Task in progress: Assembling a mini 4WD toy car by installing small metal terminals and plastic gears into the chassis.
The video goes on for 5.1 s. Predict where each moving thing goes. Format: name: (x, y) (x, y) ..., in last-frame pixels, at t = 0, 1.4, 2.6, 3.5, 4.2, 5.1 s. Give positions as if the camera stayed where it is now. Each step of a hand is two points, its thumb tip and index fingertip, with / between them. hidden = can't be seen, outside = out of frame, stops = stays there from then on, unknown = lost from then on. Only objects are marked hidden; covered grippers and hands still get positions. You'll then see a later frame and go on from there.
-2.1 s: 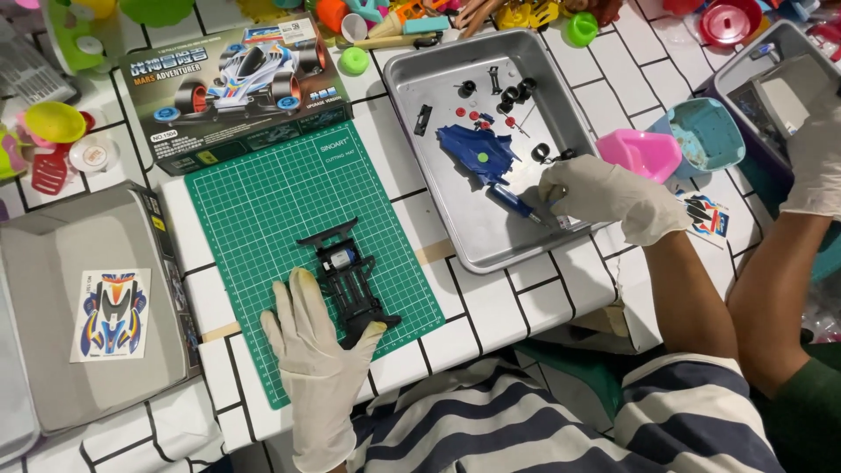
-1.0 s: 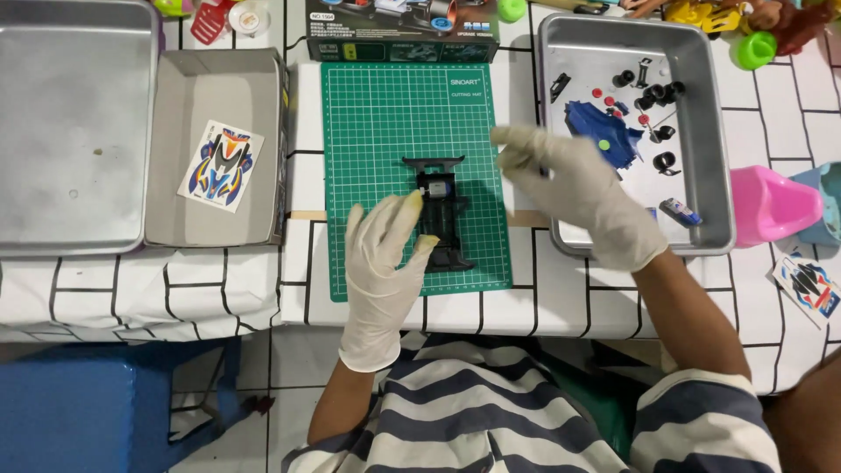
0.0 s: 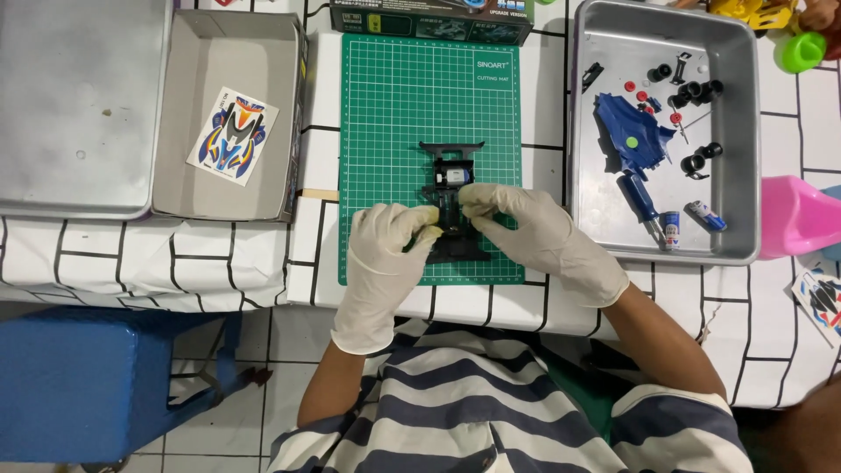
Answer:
blue and white AA battery: (706, 217) (706, 217) (706, 217) hidden (707, 173) (461, 198)
left hand: (439, 230)/(432, 224) (446, 237)/(447, 242) (441, 236)/(445, 245) (444, 236)/(452, 220) (455, 237)/(436, 201) (468, 258)/(419, 184)
right hand: (475, 223)/(460, 196) (477, 251)/(464, 218) (486, 250)/(466, 210) (665, 183)/(648, 151) (704, 167)/(722, 138) (453, 195)/(461, 173)

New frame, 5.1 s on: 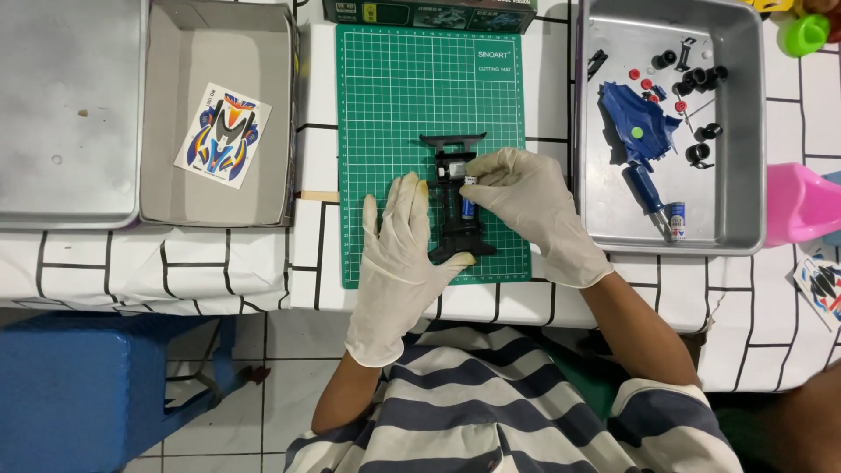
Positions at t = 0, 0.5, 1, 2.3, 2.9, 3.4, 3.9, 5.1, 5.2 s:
black toy car chassis: (455, 197) (453, 199) (451, 201) (459, 201) (461, 202) (453, 204) (449, 197) (453, 215) (455, 213)
blue and white AA battery: (469, 197) (464, 203) (463, 198) (466, 203) (466, 203) (466, 203) hidden (451, 202) (452, 198)
blue and white AA battery: (677, 219) (677, 219) (677, 219) (677, 219) (577, 215) (480, 211) (462, 192) (462, 208) (463, 204)
left hand: (477, 258)/(425, 185) (474, 259)/(425, 184) (473, 261)/(426, 187) (479, 262)/(428, 185) (478, 267)/(425, 180) (473, 270)/(430, 175) (474, 272)/(429, 173) (435, 217)/(414, 177) (451, 216)/(429, 178)
right hand: (461, 194)/(468, 171) (462, 204)/(462, 179) (466, 209)/(467, 177) (494, 216)/(489, 184) (681, 212)/(682, 209) (467, 207)/(473, 207) (458, 230)/(450, 208) (490, 210)/(485, 195) (475, 219)/(474, 188)

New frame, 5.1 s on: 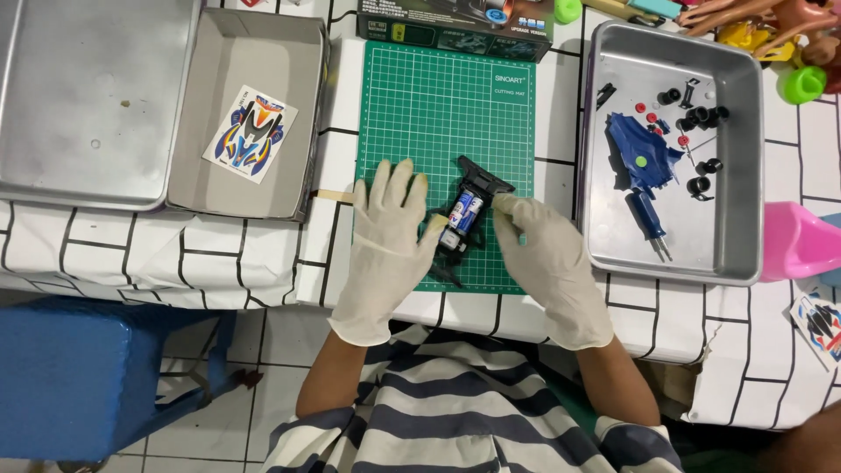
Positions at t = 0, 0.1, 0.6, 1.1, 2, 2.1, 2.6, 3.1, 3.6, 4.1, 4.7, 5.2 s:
black toy car chassis: (460, 222) (462, 220) (458, 227) (445, 236) stops
blue and white AA battery: (459, 209) (459, 205) (451, 222) (439, 232) (446, 223) (447, 223) (446, 220) (445, 221) (445, 222) (445, 221) (444, 220) (441, 227)
blue and white AA battery: (469, 215) (471, 212) (467, 220) (453, 230) (459, 225) stops
left hand: (442, 222)/(425, 182) (458, 222)/(439, 184) (453, 211)/(452, 199) (430, 212)/(440, 218) (459, 218)/(452, 210) stops
right hand: (496, 220)/(491, 206) (481, 227)/(481, 198) (470, 232)/(483, 195) (457, 241)/(461, 205) (461, 243)/(464, 210) (462, 242)/(465, 210) (462, 240)/(462, 202) (462, 235)/(461, 201) (461, 240)/(459, 207) (458, 238)/(457, 206) (458, 238)/(458, 206) (461, 239)/(462, 201)

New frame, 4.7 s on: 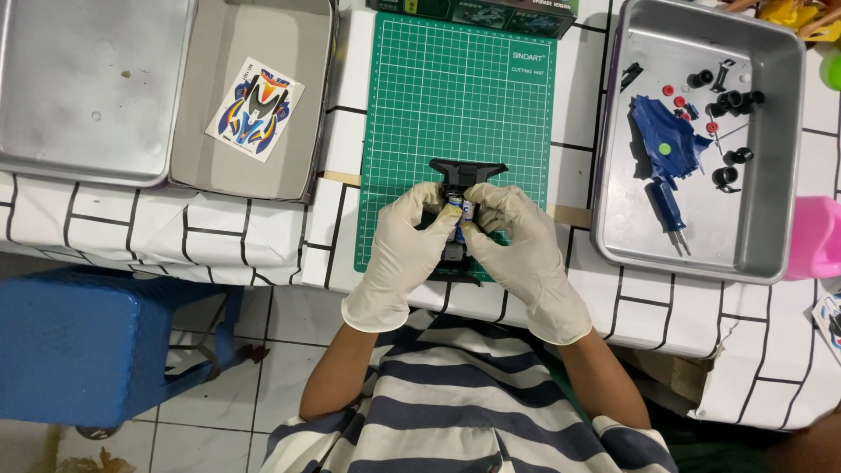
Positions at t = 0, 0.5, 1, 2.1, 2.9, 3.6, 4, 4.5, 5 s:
blue and white AA battery: (455, 208) (450, 214) hidden hidden (617, 245) stops
blue and white AA battery: (467, 213) (465, 213) hidden (466, 229) (622, 214) (677, 148) stops
left hand: (460, 207)/(454, 202) (461, 205)/(457, 198) (437, 192)/(433, 225) (433, 188)/(434, 214) (440, 196)/(411, 227) (437, 200)/(444, 203) (440, 200)/(448, 207) (435, 204)/(440, 207) (444, 194)/(442, 222)
right hand: (468, 227)/(469, 194) (471, 229)/(474, 188) (454, 225)/(438, 197) (469, 239)/(458, 210) (618, 216)/(626, 196) (480, 204)/(466, 187) (475, 208)/(460, 194) (563, 203)/(562, 184) (749, 157)/(748, 135)

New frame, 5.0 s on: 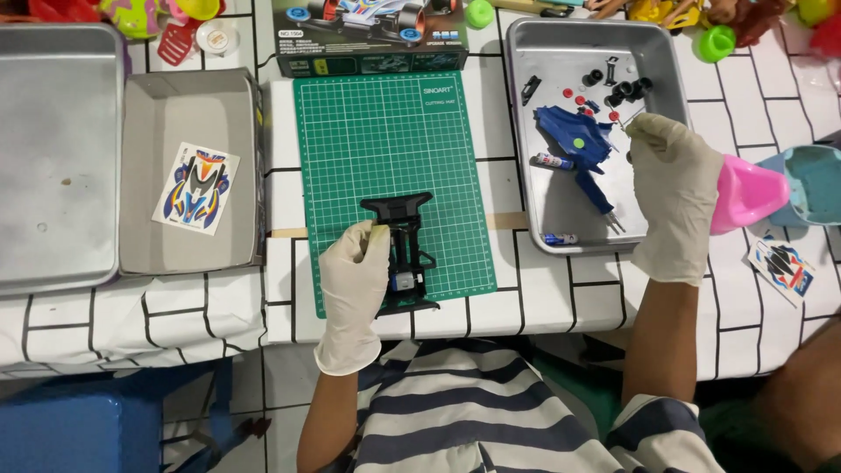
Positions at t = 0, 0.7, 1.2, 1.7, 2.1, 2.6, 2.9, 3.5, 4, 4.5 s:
blue car body shell: (573, 135) (574, 136) (586, 145) (586, 145) (586, 145) (586, 145) (596, 152) (659, 109) (605, 173) (605, 173)
small black plastic clip: (530, 89) (530, 89) (530, 89) (533, 86) (582, 88) (582, 88) (582, 88) (582, 88) hidden hidden
left hand: (382, 227)/(385, 253) (382, 237)/(383, 227) (381, 238)/(383, 227) (378, 228)/(386, 245) (382, 233)/(387, 238) (382, 233)/(387, 239) (378, 241)/(376, 229) (384, 233)/(386, 232) (385, 232)/(383, 264) (385, 232)/(390, 244)
right hand: (641, 138)/(634, 120) (587, 164)/(599, 124) (608, 158)/(612, 121) (533, 100)/(524, 79) (653, 77)/(645, 61) (627, 107)/(628, 76) (607, 172)/(610, 125) (678, 123)/(679, 84) (601, 114)/(587, 94) (601, 98)/(584, 90)

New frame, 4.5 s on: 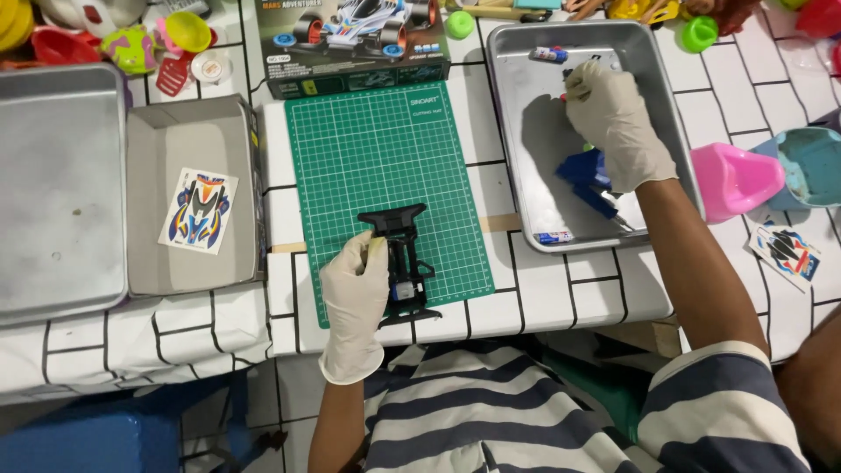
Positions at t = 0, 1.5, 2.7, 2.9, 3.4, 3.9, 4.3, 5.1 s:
left hand: (379, 243)/(385, 254) (386, 255)/(387, 248) (382, 249)/(381, 242) (385, 248)/(383, 241) (385, 250)/(380, 238) (384, 249)/(376, 227) (381, 249)/(381, 230) (373, 251)/(377, 242)
right hand: (585, 97)/(568, 90) (412, 242)/(405, 235) (420, 245)/(425, 188) (407, 256)/(412, 196) (397, 248)/(394, 203) (391, 250)/(385, 209) (390, 248)/(384, 207) (379, 250)/(379, 204)

